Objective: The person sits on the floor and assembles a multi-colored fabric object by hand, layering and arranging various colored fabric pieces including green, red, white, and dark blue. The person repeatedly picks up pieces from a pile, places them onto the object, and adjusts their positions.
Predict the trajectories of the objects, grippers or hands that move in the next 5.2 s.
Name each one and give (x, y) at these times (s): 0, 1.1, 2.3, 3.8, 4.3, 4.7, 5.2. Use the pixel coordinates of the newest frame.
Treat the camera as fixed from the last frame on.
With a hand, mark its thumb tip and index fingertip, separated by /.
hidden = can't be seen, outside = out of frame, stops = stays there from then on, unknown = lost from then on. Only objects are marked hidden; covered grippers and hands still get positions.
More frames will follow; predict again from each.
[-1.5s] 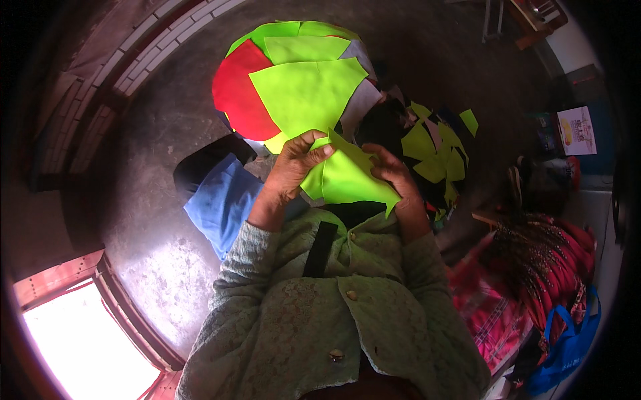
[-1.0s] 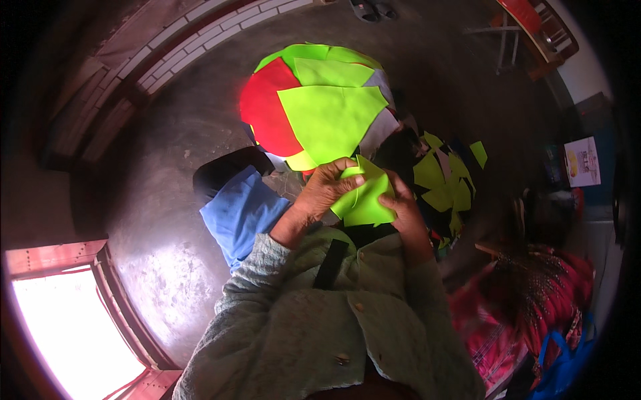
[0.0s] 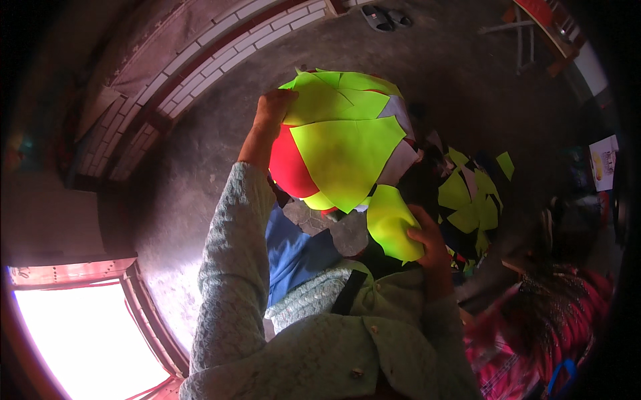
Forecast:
neon green fabric piece: (393, 223) (400, 214) (368, 60) (332, 89) (328, 81) stops
left hand: (295, 94)/(293, 94) (352, 193)/(358, 186) (360, 52)/(356, 40) (318, 100)/(305, 72) (370, 120)/(357, 90) stops
right hand: (412, 233)/(402, 209) (417, 228)/(411, 194) (425, 218)/(413, 200) (419, 217)/(406, 201) (458, 218)/(449, 199) (449, 230)/(448, 227) (438, 216)/(449, 200)

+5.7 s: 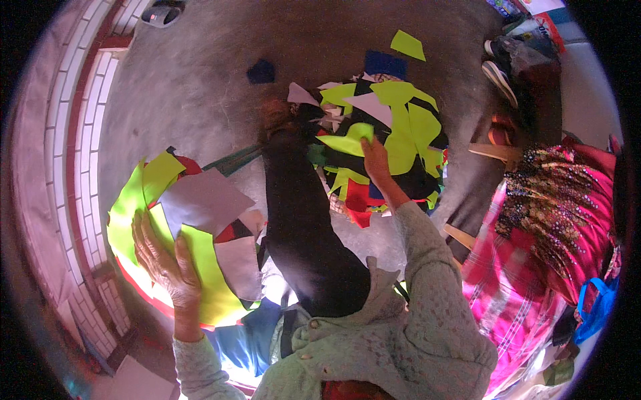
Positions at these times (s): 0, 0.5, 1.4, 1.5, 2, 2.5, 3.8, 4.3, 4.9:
white triangular fabric piece: (373, 106) (373, 106) (373, 106) (373, 106) (374, 104) (354, 141) (281, 267) (281, 295) (264, 313)
wide neon green fabric piece: (349, 140) (440, 124) (426, 133) (418, 140) (376, 136) (359, 164) (308, 320) (324, 310) (312, 333)
long neon green fabric piece: (400, 145) (400, 145) (407, 121) (405, 143) (372, 151) (355, 181) (333, 340) (350, 336) (338, 363)
pointed neon green fabric piece: (424, 126) (424, 126) (420, 146) (418, 157) (382, 152) (364, 174) hidden hidden hidden
left hand: (180, 235)/(143, 215) (178, 237)/(144, 217) (176, 238)/(143, 216) (176, 238)/(143, 218) (177, 238)/(142, 216) (180, 235)/(143, 215) (217, 305)/(203, 283) (287, 322)/(270, 315) (246, 322)/(241, 323)
right hand: (360, 142)/(362, 139) (437, 135)/(439, 134) (429, 145)/(433, 138) (433, 147)/(435, 141) (385, 134)/(398, 112) (365, 160)/(362, 151) (317, 262)/(299, 261) (325, 249)/(313, 264) (318, 273)/(295, 279)

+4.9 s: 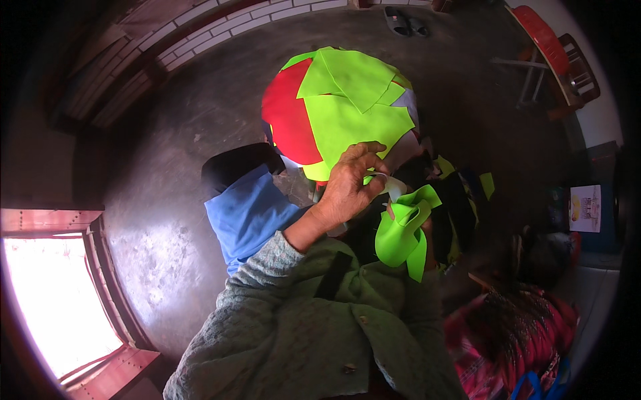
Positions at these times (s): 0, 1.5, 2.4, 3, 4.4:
white triangular fabric piece: (393, 186) (307, 136) (324, 141) stops
wide neon green fabric piece: (401, 229) (402, 230) (399, 225) (383, 223) (304, 132)
long neon green fabric piece: (417, 255) (421, 255) (419, 255) (403, 251) (384, 235)
left hand: (380, 178)/(384, 172) (289, 109)/(294, 110) (274, 115)/(269, 99) (387, 196)/(383, 182) (273, 116)/(282, 108)
right hand: (426, 202)/(400, 198) (421, 205)/(399, 193) (421, 201)/(394, 192) (388, 208)/(379, 196) (387, 221)/(381, 206)

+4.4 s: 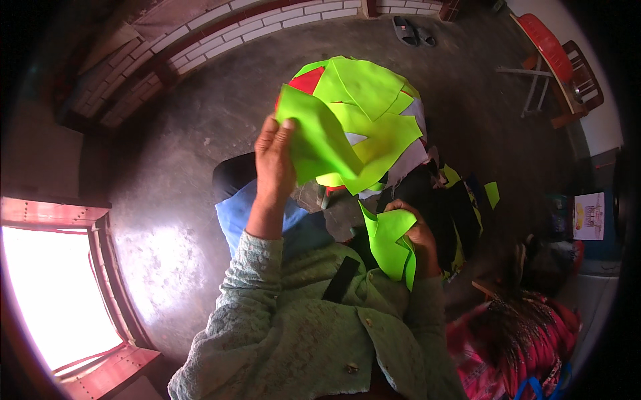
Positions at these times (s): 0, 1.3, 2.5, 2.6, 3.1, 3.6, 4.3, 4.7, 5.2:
wide neon green fabric piece: (317, 137) (298, 87) (316, 92) stops
long neon green fabric piece: (391, 240) (389, 236) (388, 234) (389, 233) (395, 231) (403, 224) (403, 212) (391, 209) (374, 205)
left hand: (288, 121)/(296, 113) (280, 99)/(272, 90) (322, 129)/(317, 113) (341, 142)/(337, 128) (378, 212)/(381, 194) (367, 203)/(365, 192) (370, 225)/(397, 209) (363, 203)/(371, 194) (346, 169)/(358, 168)
right hand: (394, 226)/(388, 211) (392, 219)/(389, 208) (402, 214)/(388, 202) (404, 214)/(388, 204) (407, 210)/(392, 198) (413, 198)/(400, 201) (410, 205)/(402, 190) (405, 207)/(396, 189) (391, 222)/(381, 201)

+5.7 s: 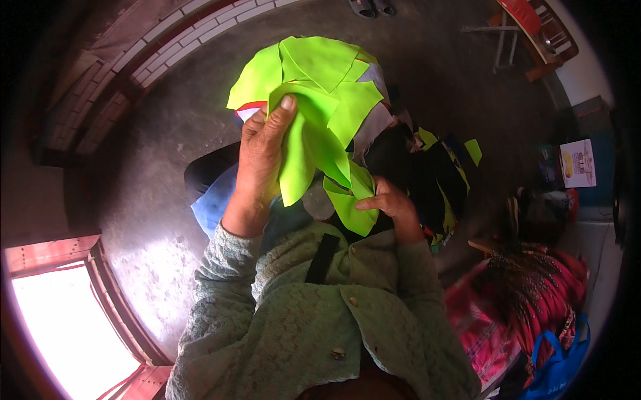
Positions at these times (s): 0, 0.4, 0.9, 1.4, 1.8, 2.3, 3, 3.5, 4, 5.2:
long neon green fabric piece: (309, 140) (302, 79) (314, 65) (303, 103) (306, 103) (320, 100) (324, 99) (316, 118) (324, 108) (329, 114)
left hand: (287, 100)/(304, 104) (284, 23)/(307, 34) (274, 28)/(288, 38) (242, 86)/(251, 91) (251, 95)/(237, 85) (322, 131)/(323, 120) (310, 96)/(310, 94) (309, 145)/(307, 138) (345, 119)/(346, 106) (337, 124)/(335, 113)

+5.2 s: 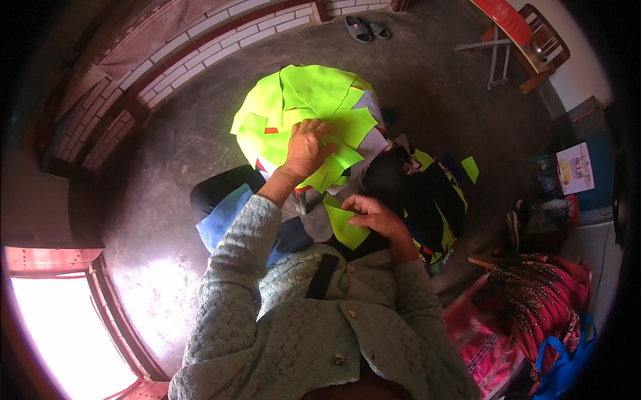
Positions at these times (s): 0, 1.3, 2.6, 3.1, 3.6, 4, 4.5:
long neon green fabric piece: (325, 140) (310, 139) (307, 145) stops
pointed neon green fabric piece: (346, 223) (355, 214) (351, 182) (339, 191) (327, 189) (317, 174) (191, 102)
left hand: (334, 149)/(332, 139) (329, 149)/(330, 132) (361, 205)/(344, 173) (336, 182)/(341, 179) (311, 170)/(325, 166) (293, 157)/(314, 155) (183, 106)/(193, 88)
right hand: (351, 223)/(342, 211) (364, 209)/(358, 198) (361, 216)/(350, 188) (362, 206)/(353, 184) (390, 184)/(371, 173) (375, 185)/(366, 180) (370, 188)/(363, 182)

